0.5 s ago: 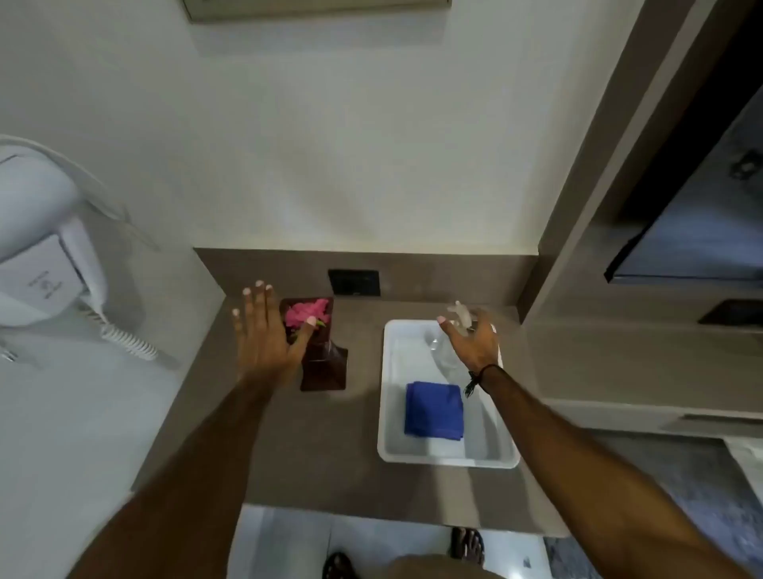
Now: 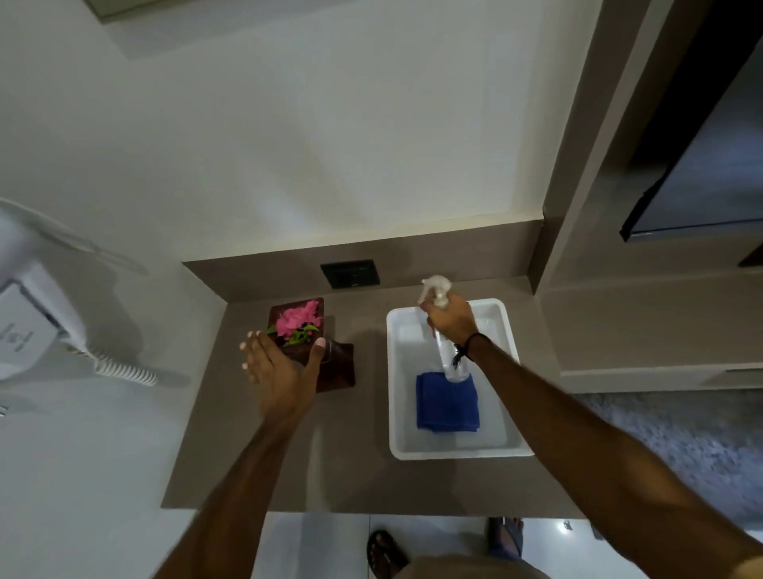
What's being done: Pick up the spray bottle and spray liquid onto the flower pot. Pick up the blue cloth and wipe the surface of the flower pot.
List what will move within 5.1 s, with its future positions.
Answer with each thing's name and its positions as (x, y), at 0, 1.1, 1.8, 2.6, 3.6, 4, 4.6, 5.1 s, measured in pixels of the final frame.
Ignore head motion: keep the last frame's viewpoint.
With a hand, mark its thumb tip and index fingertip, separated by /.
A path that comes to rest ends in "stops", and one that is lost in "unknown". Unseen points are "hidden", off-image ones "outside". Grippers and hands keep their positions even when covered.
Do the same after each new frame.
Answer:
clear spray bottle: (446, 333) (398, 363) (454, 325) stops
blue cloth: (447, 402) (447, 402) (447, 402) (430, 399) (341, 332) (340, 330) (351, 339) (334, 325)
right hand: (422, 302)/(427, 313) (354, 328)/(368, 337) (442, 309)/(447, 300) (421, 385)/(436, 380) (340, 348)/(337, 342) (340, 352)/(337, 341) (353, 360)/(352, 358) (338, 339)/(335, 336)

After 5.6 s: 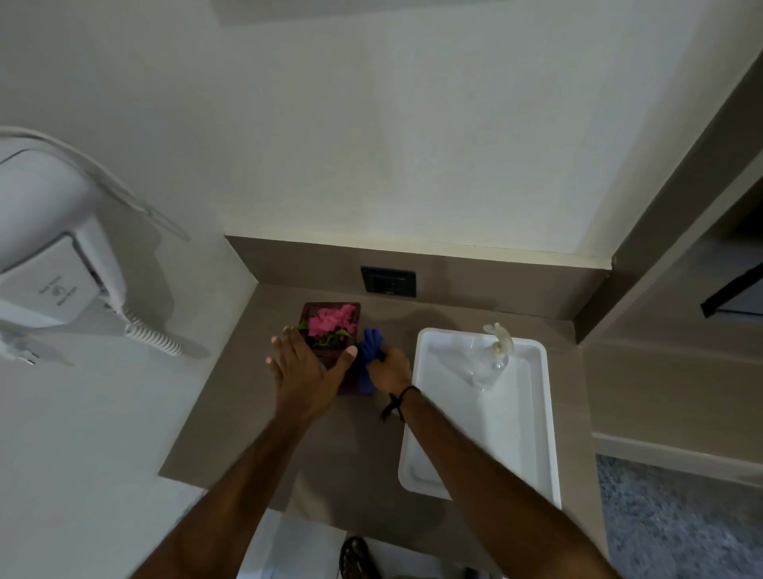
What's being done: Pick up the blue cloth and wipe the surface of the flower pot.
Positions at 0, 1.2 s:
blue cloth: (368, 358) (469, 437)
left hand: (352, 348)/(287, 328) (450, 440)/(442, 415)
right hand: (372, 366)/(371, 365) (475, 437)/(491, 442)

